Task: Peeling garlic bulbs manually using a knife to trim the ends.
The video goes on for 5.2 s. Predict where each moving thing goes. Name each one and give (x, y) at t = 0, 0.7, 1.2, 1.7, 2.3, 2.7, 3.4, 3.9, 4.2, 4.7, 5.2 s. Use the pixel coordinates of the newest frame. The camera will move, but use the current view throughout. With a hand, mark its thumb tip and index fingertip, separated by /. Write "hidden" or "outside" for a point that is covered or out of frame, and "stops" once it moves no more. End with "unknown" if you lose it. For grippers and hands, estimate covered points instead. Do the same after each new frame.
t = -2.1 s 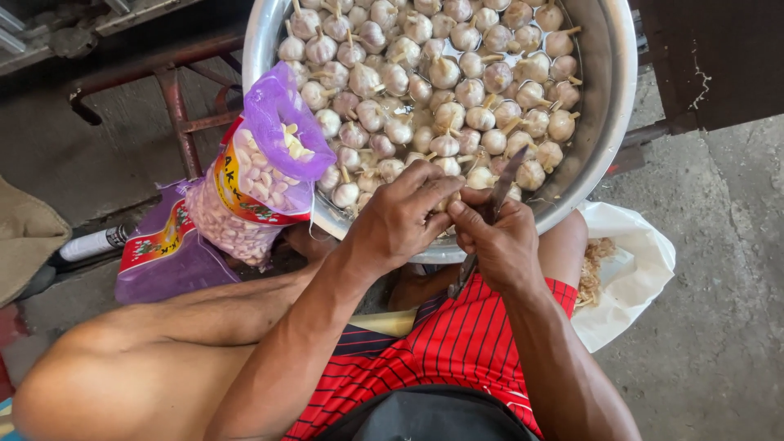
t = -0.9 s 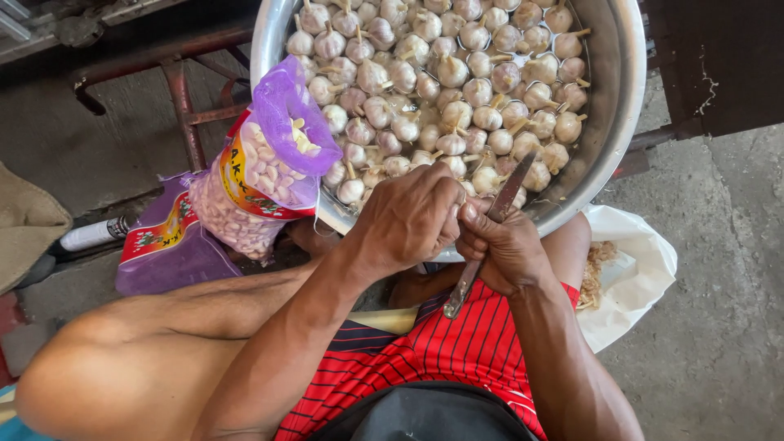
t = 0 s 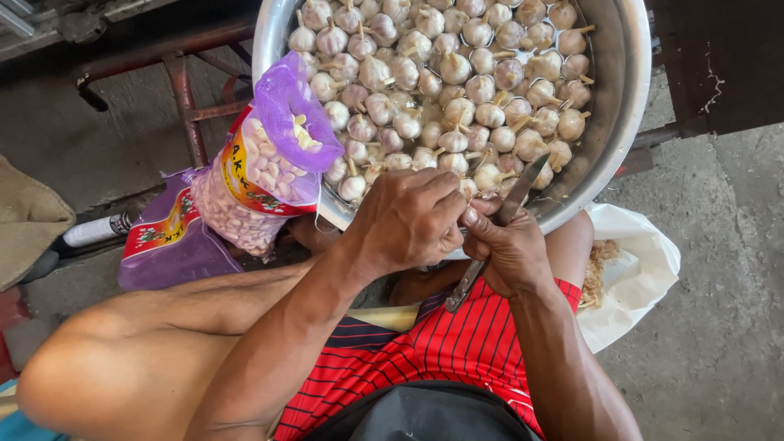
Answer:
left hand: (446, 207)/(445, 218) (452, 211)/(442, 223) (450, 195)/(438, 206) (467, 203)/(462, 208) (453, 200)/(452, 200) (462, 204)/(460, 206) (452, 194)/(451, 196) (452, 189)/(453, 197) (450, 195)/(458, 204) (451, 204)/(440, 218) (452, 221)/(445, 231)
right hand: (467, 211)/(472, 210) (475, 210)/(481, 206) (467, 219)/(469, 212) (481, 205)/(480, 201) (472, 208)/(473, 203) (473, 206)/(469, 199) (470, 205)/(463, 192) (460, 212)/(464, 196) (469, 211)/(469, 197) (466, 213)/(467, 199) (466, 212)/(469, 193)

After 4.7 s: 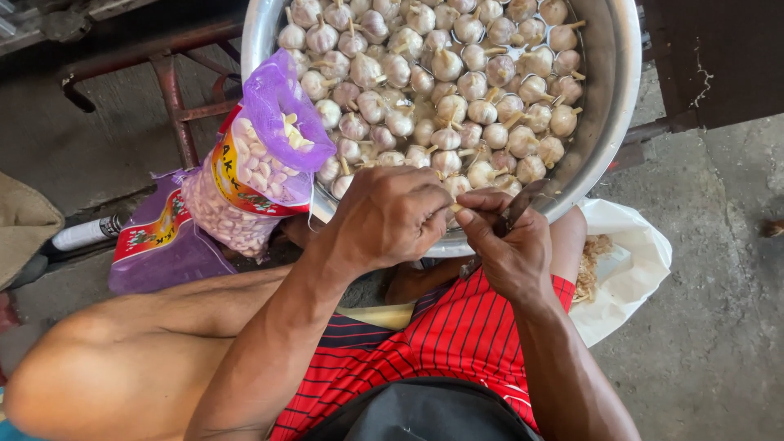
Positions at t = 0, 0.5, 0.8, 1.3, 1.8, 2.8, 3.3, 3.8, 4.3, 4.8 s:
small metal knife: (503, 220) (505, 223) (507, 230) (510, 226) (515, 227) (518, 245) (529, 241) (527, 230) (514, 228) (494, 219)
garlic clove: (456, 209) (457, 219) (460, 211) (457, 217) (468, 209) (469, 206) (477, 214) (480, 209) (467, 210) (463, 181)
left hand: (444, 204)/(433, 218) (445, 221)/(439, 231) (445, 212)/(441, 222) (443, 214)/(447, 220) (434, 204)/(447, 212) (470, 203)/(469, 217) (462, 198)/(464, 211) (472, 211)/(474, 210) (454, 202)/(453, 209) (401, 177)/(393, 163)
right hand: (460, 213)/(461, 199) (460, 212)/(463, 193) (469, 225)/(468, 189) (459, 222)/(463, 207) (470, 217)/(475, 200) (460, 218)/(473, 206) (478, 224)/(489, 205) (484, 216)/(489, 200) (469, 219)/(473, 192) (465, 183)/(470, 170)

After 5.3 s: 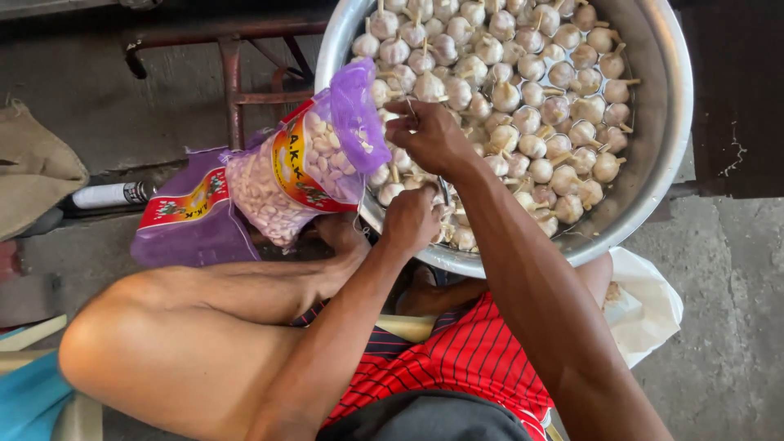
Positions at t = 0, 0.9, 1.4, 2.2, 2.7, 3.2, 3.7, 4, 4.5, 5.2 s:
small metal knife: (435, 169) (522, 233) (543, 243) (543, 252) (533, 245) (530, 244) (530, 244) (533, 247) (542, 240) (505, 225)
garlic clove: hidden (487, 210) (513, 221) (530, 224) (524, 234) (500, 223) (494, 226) (499, 224) (506, 218) (480, 204)
left hand: (440, 210)/(437, 197) (479, 216)/(495, 187) (509, 232)/(513, 233) (536, 237)/(534, 222) (533, 231)/(538, 221) (505, 234)/(518, 214) (503, 230)/(504, 217) (506, 221)/(517, 211) (467, 198)/(493, 182) (484, 204)/(481, 199)
right hand: (385, 138)/(383, 114) (499, 209)/(494, 196) (519, 219)/(517, 217) (531, 231)/(526, 212) (517, 225)/(511, 207) (499, 230)/(499, 217) (504, 235)/(500, 225) (506, 236)/(502, 222) (512, 226)/(511, 209) (502, 225)/(498, 191)

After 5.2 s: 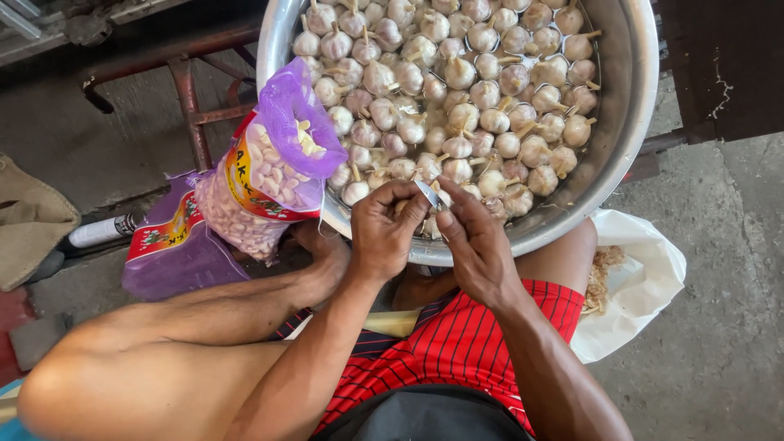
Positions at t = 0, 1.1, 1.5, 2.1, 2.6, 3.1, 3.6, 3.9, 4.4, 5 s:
small metal knife: (451, 214) (469, 243) (471, 254) (482, 231) (490, 230) (487, 215) (495, 221) (496, 224) (498, 222) (491, 224)
left hand: (428, 196)/(427, 190) (322, 130)/(323, 135) (382, 170)/(395, 141) (452, 217)/(449, 191) (447, 201)/(448, 206) (435, 188)/(447, 197) (458, 209)/(460, 202) (454, 200)/(455, 208) (434, 188)/(441, 200) (446, 196)/(451, 199)
right hand: (446, 216)/(441, 179) (468, 196)/(466, 171) (467, 192)/(455, 195) (467, 199)/(464, 199) (469, 207)/(471, 205) (449, 208)/(459, 196) (470, 202)/(476, 199) (471, 208)/(481, 204) (465, 207)/(472, 197) (471, 199)/(475, 197)

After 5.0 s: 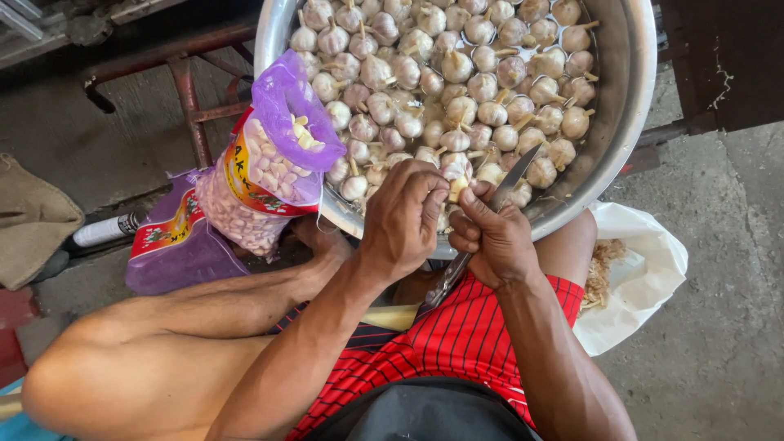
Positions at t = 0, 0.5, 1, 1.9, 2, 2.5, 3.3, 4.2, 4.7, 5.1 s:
small metal knife: (486, 217) (489, 216) (492, 215) (480, 209) (478, 208) (473, 205) hidden (461, 236) (516, 216) (541, 198)
purple mesh bag of peeled garlic: (266, 165) (266, 165) (266, 165) (266, 165) (266, 165) (272, 159) (247, 171) (278, 150) stops
whole garlic bulb: hidden hidden hidden hidden hidden hidden hidden (423, 197) (488, 182) (519, 162)
left hand: (439, 188)/(445, 191) (425, 171)/(441, 164) (443, 179)/(441, 189) (370, 247)/(374, 232) (375, 252)/(375, 233) (290, 133)/(280, 125) (197, 133)/(177, 106) (424, 203)/(429, 185) (473, 186)/(483, 181) (508, 174)/(517, 158)
right hand: (467, 192)/(470, 190) (463, 197)/(460, 179) (469, 194)/(465, 187) (459, 126)/(464, 125) (383, 119)/(390, 112) (449, 168)/(453, 159) (369, 149)/(370, 139) (435, 202)/(432, 193) (493, 198)/(493, 169) (510, 182)/(529, 136)

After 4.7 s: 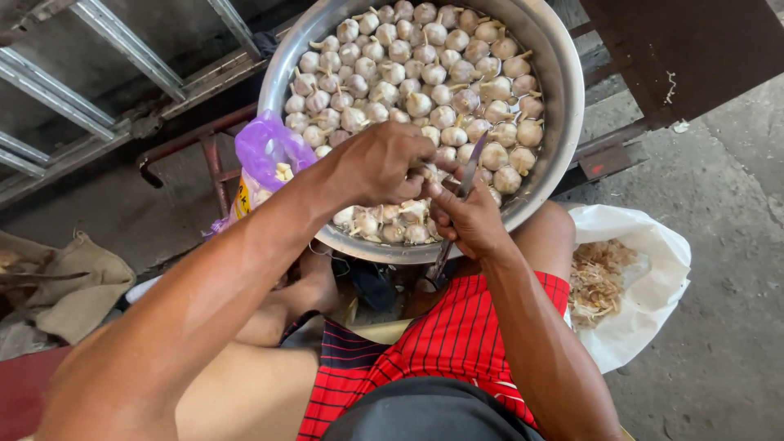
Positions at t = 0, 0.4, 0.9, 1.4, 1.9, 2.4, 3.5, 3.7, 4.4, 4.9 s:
small metal knife: (458, 202) (474, 183) (448, 155) (466, 135) (463, 216) (438, 241) (406, 171) (395, 177) stops
whole garlic bulb: (426, 175) (448, 155) (432, 140) (421, 110) hidden hidden (374, 206) (375, 211) (379, 217) (378, 222)
left hand: (413, 180)/(420, 174) (438, 165)/(443, 151) (424, 142)/(420, 139) (414, 108)/(425, 111) (389, 162)/(397, 158) (391, 150)/(402, 155) (374, 161)/(382, 151) (383, 170)/(389, 160) (389, 176)/(393, 171) (396, 182)/(394, 171)
right hand: (432, 187)/(434, 167) (443, 172)/(456, 135) (434, 156)/(432, 127) (448, 127)/(437, 131) (448, 170)/(457, 168) (427, 196)/(439, 189) (409, 173)/(408, 150) (399, 185)/(398, 153) (399, 189)/(397, 165) (408, 187)/(404, 180)

